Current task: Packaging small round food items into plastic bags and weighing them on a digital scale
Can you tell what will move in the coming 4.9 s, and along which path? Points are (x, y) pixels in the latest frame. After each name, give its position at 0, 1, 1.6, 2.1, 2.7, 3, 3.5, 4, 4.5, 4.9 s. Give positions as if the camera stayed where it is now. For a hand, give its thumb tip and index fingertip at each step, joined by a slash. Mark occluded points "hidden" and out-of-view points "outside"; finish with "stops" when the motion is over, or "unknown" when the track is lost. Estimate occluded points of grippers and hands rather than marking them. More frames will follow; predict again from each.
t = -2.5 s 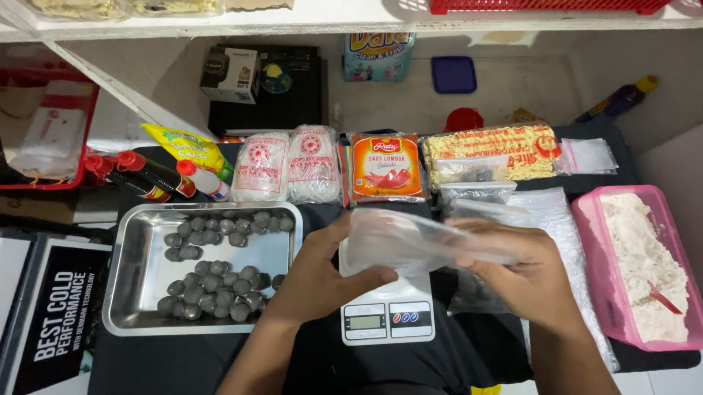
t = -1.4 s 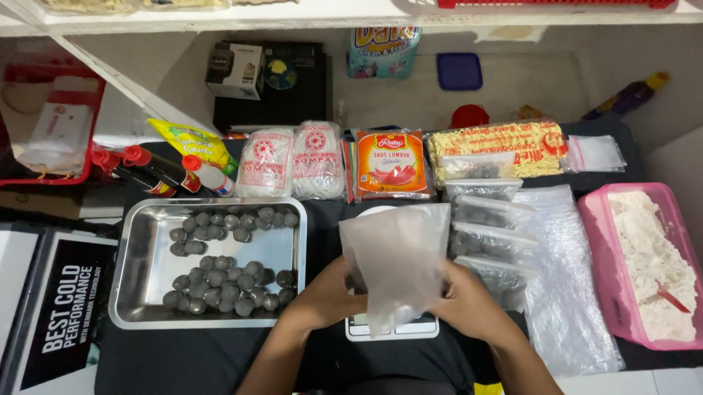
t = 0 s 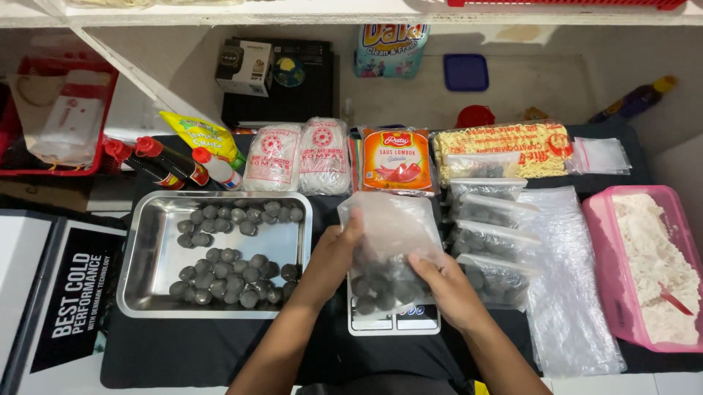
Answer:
clear plastic bag of dark round food balls: (390, 258) (400, 243) (396, 246) (387, 190) (387, 201) (388, 237) (380, 268) (392, 287) stops
left hand: (359, 209)/(358, 259) (393, 276)/(387, 242) (371, 238)/(365, 264) (384, 222)/(393, 219) (382, 233)/(386, 219) (370, 283)/(383, 256) (382, 293)/(379, 286) (401, 279)/(409, 249) (332, 271)/(370, 239) (358, 279)/(362, 277)
right hand: (411, 257)/(398, 252) (402, 281)/(411, 237) (410, 260)/(402, 257) (422, 235)/(418, 223) (427, 235)/(431, 221) (417, 288)/(427, 250) (422, 288)/(417, 265) (421, 333)/(411, 327) (426, 323)/(412, 296) (426, 302)/(420, 286)

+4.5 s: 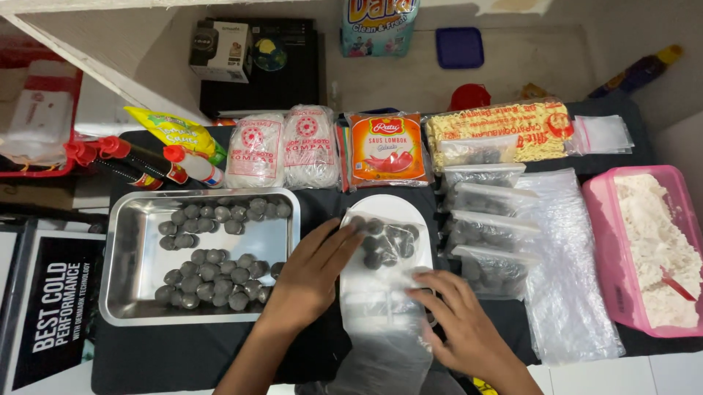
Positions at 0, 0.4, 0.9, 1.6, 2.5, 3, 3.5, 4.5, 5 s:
clear plastic bag of dark round food balls: (384, 285) (387, 285) (389, 283) (392, 239) (383, 236) stops
left hand: (323, 270)/(361, 236) (350, 277)/(354, 275) (353, 298)/(372, 284) (355, 212)/(344, 249) (352, 276)/(347, 274) (353, 267)/(347, 283) (353, 261)/(347, 276) (353, 254)/(345, 275) (353, 248)/(349, 255)
right hand: (422, 319)/(406, 293) (421, 298)/(415, 282) (424, 293)/(409, 277) (427, 251)/(427, 276) (429, 277)/(426, 271) (432, 269)/(428, 277) (431, 270)/(428, 272) (431, 252)/(430, 271) (428, 246)/(426, 260)

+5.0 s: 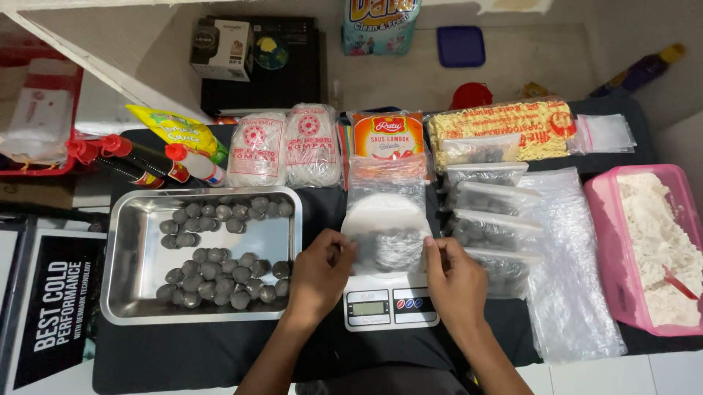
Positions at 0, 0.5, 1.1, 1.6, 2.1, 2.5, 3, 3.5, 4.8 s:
clear plastic bag of dark round food balls: (387, 233) (382, 228) (389, 228) (394, 226) (407, 246) stops
left hand: (354, 245)/(351, 252) (354, 228)/(344, 226) (357, 217)/(348, 207) (368, 242)/(359, 228) (366, 236)/(367, 228) (345, 223)/(347, 230) (349, 225)/(352, 228) (351, 227)/(357, 227) (355, 244)/(359, 230)
right hand: (429, 244)/(428, 257) (423, 238)/(424, 240) (431, 245)/(432, 232) (446, 241)/(426, 240) (467, 232)/(448, 229) (484, 230)/(474, 224) (479, 223)/(471, 222) (479, 207)/(469, 218) (474, 231)/(464, 224)

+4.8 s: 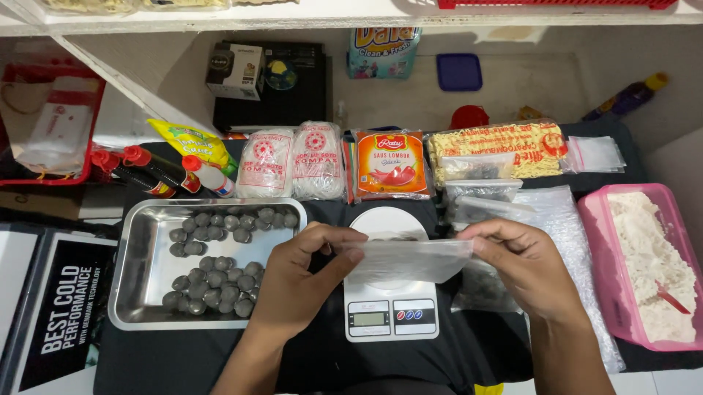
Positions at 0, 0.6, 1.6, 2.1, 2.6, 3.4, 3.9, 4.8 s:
clear plastic bag of dark round food balls: (406, 259) (401, 258) (428, 263) (400, 260) (399, 258) (401, 257) (395, 261) (395, 257)
left hand: (358, 252)/(363, 239) (353, 244)/(357, 242) (424, 251)/(416, 254) (358, 244)/(360, 242) (351, 249)/(344, 233) (353, 232)/(355, 231) (328, 239)/(353, 234) (343, 250)/(341, 258)
right hand: (471, 243)/(462, 236) (456, 243)/(451, 231) (458, 245)/(454, 237) (456, 241)/(453, 235) (459, 241)/(458, 217) (458, 238)/(457, 224) (457, 250)/(440, 243) (455, 253)/(439, 228)

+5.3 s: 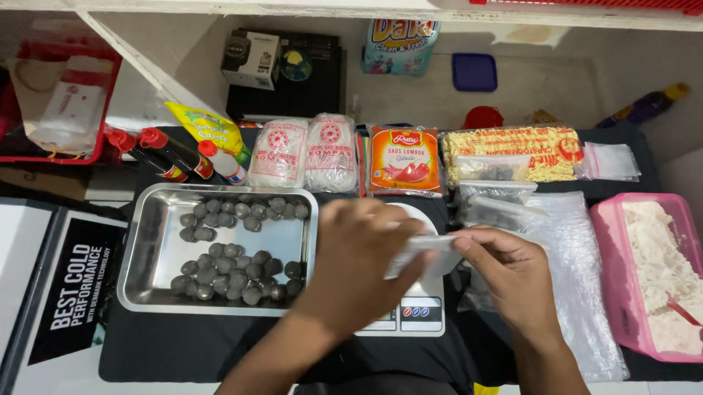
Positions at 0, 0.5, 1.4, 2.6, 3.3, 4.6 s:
clear plastic bag of dark round food balls: (423, 256) (410, 254) (411, 254) (408, 254) (430, 256) (410, 252)
left hand: (435, 254)/(426, 235) (373, 247)/(377, 247) (370, 235)/(378, 242) (366, 246)/(369, 244) (421, 253)/(424, 256) (358, 245)/(376, 236)
right hand: (459, 241)/(452, 238) (465, 244)/(459, 244) (463, 237)/(457, 238) (461, 260)/(451, 240) (460, 253)/(455, 250) (472, 243)/(460, 219)

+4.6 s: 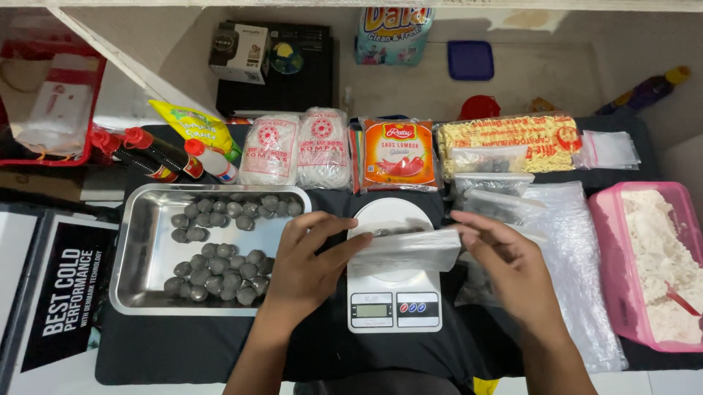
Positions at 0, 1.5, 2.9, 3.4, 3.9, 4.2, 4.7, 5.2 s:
clear plastic bag of dark round food balls: (403, 249) (420, 251) (396, 252) (396, 250) (422, 250) (397, 251) stops
left hand: (350, 244)/(367, 235) (420, 259)/(411, 254) (348, 256)/(362, 248) (356, 257)/(362, 252) (437, 270)/(430, 244) (373, 263)/(371, 260) (362, 265)/(366, 250) (344, 273)/(369, 252)
right hand: (467, 238)/(455, 214) (448, 250)/(439, 250) (456, 257)/(441, 244) (459, 253)/(442, 238) (444, 258)/(439, 255) (447, 258)/(442, 256) (443, 249)/(435, 240) (448, 245)/(442, 236)

